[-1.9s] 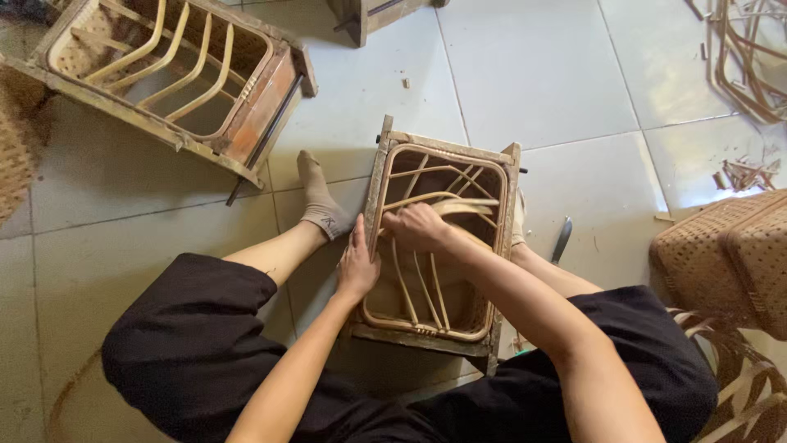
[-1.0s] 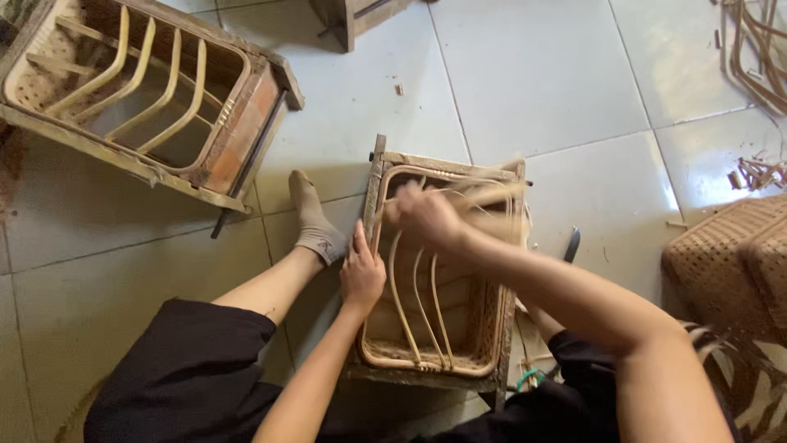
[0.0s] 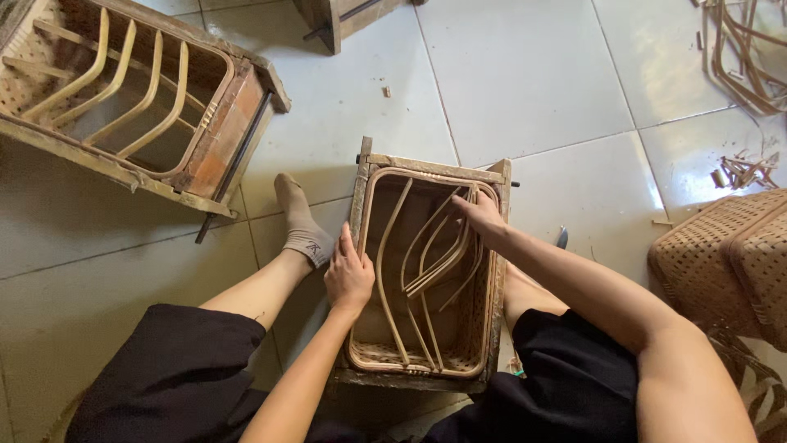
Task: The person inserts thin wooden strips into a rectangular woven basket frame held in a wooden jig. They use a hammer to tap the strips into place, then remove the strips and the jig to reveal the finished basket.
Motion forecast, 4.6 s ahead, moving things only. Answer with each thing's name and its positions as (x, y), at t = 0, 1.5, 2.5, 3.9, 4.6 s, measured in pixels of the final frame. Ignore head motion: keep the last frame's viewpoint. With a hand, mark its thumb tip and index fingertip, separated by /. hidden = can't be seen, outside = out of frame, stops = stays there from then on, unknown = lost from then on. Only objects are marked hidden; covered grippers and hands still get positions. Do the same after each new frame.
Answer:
bundle of bent bamboo strips: (449, 256) (458, 268) (412, 228) (346, 240) (340, 242)
left hand: (362, 253)/(342, 223) (361, 258)/(339, 226) (372, 238)/(344, 217) (320, 212)/(337, 181) (313, 209)/(327, 188)
right hand: (457, 197)/(460, 200) (453, 207)/(448, 209) (390, 185)/(385, 184) (365, 223)/(379, 243) (375, 227)/(373, 227)

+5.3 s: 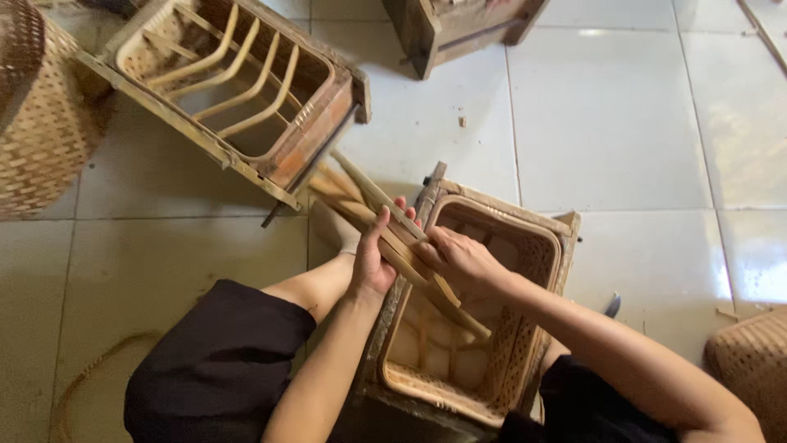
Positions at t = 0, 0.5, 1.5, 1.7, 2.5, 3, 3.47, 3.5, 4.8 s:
wooden jig with woven basket: (467, 308) (467, 308) (467, 308) (467, 308) (467, 308) (476, 279) (473, 270) (472, 272) (468, 276)
bundle of bent bamboo strips: (393, 240) (358, 217) (484, 138) (425, 74) (363, 46) (322, 28) stops
left hand: (383, 218)/(396, 204) (396, 217)/(391, 207) (354, 240)/(348, 215) (355, 246)/(349, 222) (406, 218)/(392, 194) (429, 256)/(425, 219) (435, 251)/(426, 215) (435, 251)/(426, 215) (440, 255)/(427, 216)
right hand: (423, 252)/(429, 252) (419, 281)/(418, 221) (492, 162)/(492, 165) (430, 101)/(439, 113) (485, 238)/(498, 241) (472, 237)/(478, 243) (473, 244)/(480, 246) (473, 245)/(480, 246) (473, 252)/(480, 242)

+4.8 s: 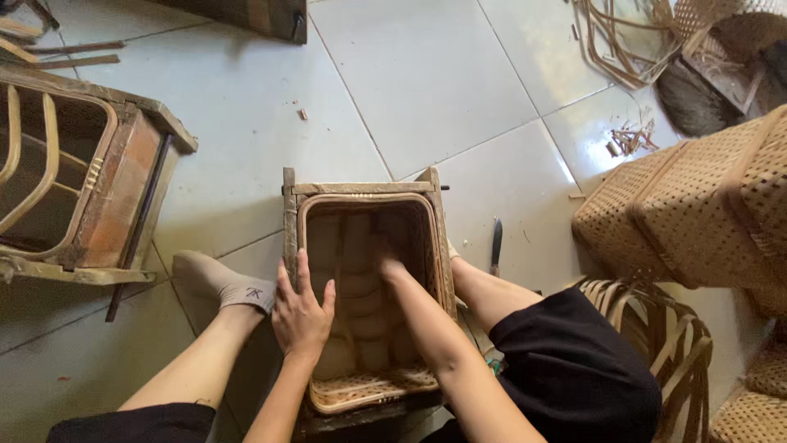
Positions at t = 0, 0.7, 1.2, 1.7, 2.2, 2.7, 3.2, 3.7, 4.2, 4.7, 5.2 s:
wooden jig with woven basket: (366, 302) (373, 308) (373, 316) (381, 328) (380, 318) (377, 317) (376, 316) (376, 309) (374, 301) (382, 321) (382, 338)
pair of straight bamboo strips: hidden hidden hidden (390, 219) (449, 248) (491, 268) stops
bundle of short curved bamboo strips: hidden hidden hidden hidden hidden (356, 331) (360, 339) (360, 333) (362, 335) (353, 357) (375, 303)
left hand: (331, 284)/(299, 252) (334, 289)/(304, 255) (329, 287)/(301, 257) (310, 283)/(284, 267) (308, 280)/(283, 266) (309, 280)/(286, 268) (307, 277)/(283, 266) (302, 276)/(276, 264) (302, 276)/(275, 266) (317, 280)/(293, 269) (314, 289)/(289, 277)
right hand: (371, 244)/(374, 229) (377, 251)/(379, 229) (336, 266)/(335, 238) (392, 239)/(377, 213) (476, 206)/(484, 182) (342, 356)/(343, 348) (353, 359)/(355, 353) (342, 355)/(340, 348) (356, 358)/(351, 351) (339, 366)/(331, 356) (372, 312)/(366, 307)

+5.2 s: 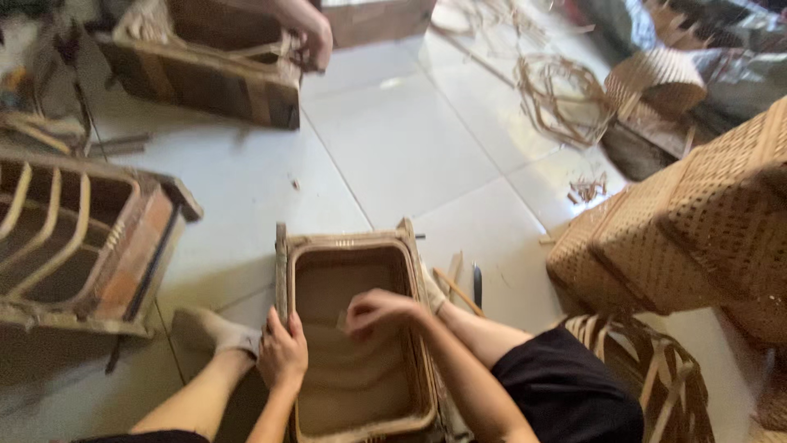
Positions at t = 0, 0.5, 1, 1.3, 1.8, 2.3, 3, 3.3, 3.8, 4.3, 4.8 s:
wooden jig with woven basket: (357, 342) (365, 333) (361, 332) (346, 333) (341, 339) (344, 338) (347, 340) (349, 334) (352, 332) (351, 338) (357, 339)
bundle of short curved bamboo strips: (354, 322) (358, 378) (356, 373) (342, 377) (345, 380) (352, 374) (346, 375) (345, 370) (347, 375) (344, 371) (350, 376)
left hand: (294, 310)/(271, 302) (304, 301)/(282, 310) (299, 304)/(281, 317) (287, 311)/(265, 322) (280, 312)/(259, 320) (281, 310)/(257, 318) (280, 312)/(258, 320) (282, 317)/(262, 325) (283, 305)/(263, 313) stops
right hand: (352, 330)/(346, 327) (336, 335)/(332, 342) (337, 393)/(339, 386) (338, 394)/(338, 385) (343, 402)/(341, 393) (342, 399)/(339, 391) (338, 398)/(334, 391) (338, 393)/(333, 387) (333, 387)/(329, 382) (343, 390)/(345, 385) (337, 391)/(333, 383)

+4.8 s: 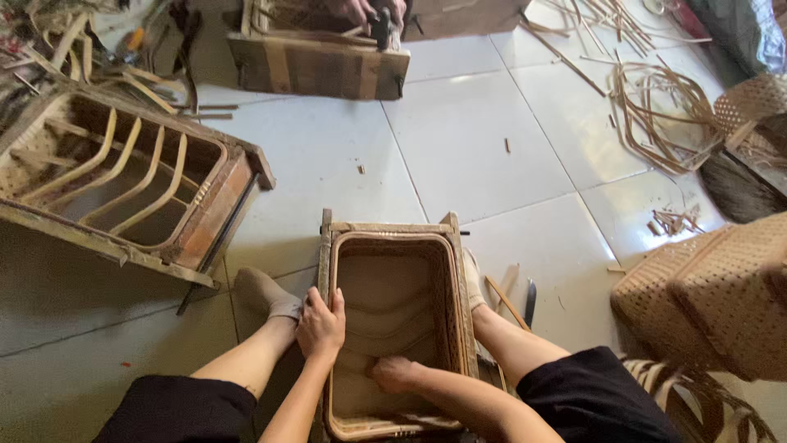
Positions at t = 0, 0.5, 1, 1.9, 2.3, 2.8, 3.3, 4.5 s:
wooden jig with woven basket: (396, 332) (387, 324) (390, 320) (389, 317) (399, 313) (389, 314) (388, 326) (403, 309)
bundle of short curved bamboo strips: (384, 367) (372, 375) (382, 333) (384, 336) (400, 336) (378, 308) (381, 299) (533, 281)
left hand: (336, 284)/(315, 287) (331, 280)/(309, 284) (333, 282)/(313, 286) (419, 270)/(414, 237) (343, 297)/(328, 263) (339, 293)/(320, 260) (338, 300)/(322, 266) (567, 378)/(583, 337)
right hand: (369, 378)/(366, 370) (376, 383)/(372, 373) (370, 346)/(364, 340) (366, 340)/(369, 339) (376, 347)/(363, 341) (370, 321)/(368, 314) (373, 282)/(370, 277) (482, 251)/(479, 243)

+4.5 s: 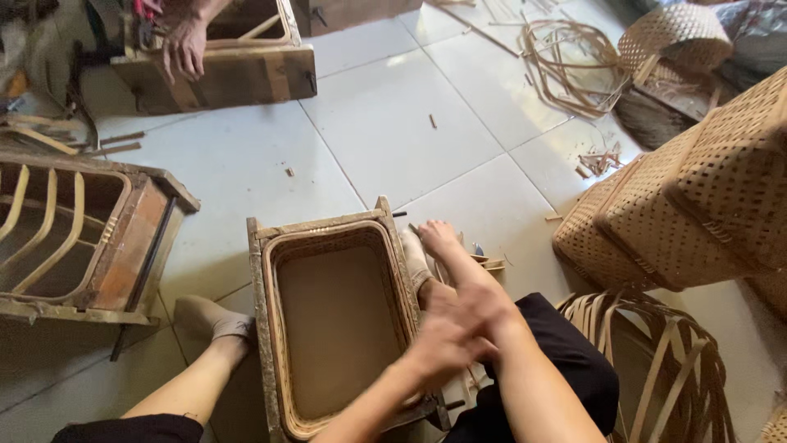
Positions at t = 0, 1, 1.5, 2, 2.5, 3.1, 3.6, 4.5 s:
wooden jig with woven basket: (342, 326) (342, 326) (342, 326) (342, 326) (342, 326) (301, 288) (293, 306) (306, 304)
bundle of short curved bamboo strips: (473, 258) (449, 243) stops
rectangular bamboo hoop: hidden (347, 313) (341, 309) (465, 198) (471, 225) (457, 216) stops
small metal wrench: hidden hidden hidden hidden hidden (445, 327) (455, 355) (364, 230)
left hand: (491, 348)/(499, 305) (372, 360)/(368, 357) (326, 317)/(299, 306) (206, 279)/(136, 240) (220, 246)/(216, 231) (226, 213)/(221, 225) (222, 234)/(224, 237) (236, 234)/(228, 230)
right hand: (425, 238)/(421, 230) (400, 328)/(396, 319) (375, 388)/(386, 377) (493, 242)/(487, 232) (482, 284)/(481, 277) (462, 334)/(461, 328) (461, 363)/(447, 351) (364, 241)/(368, 236)

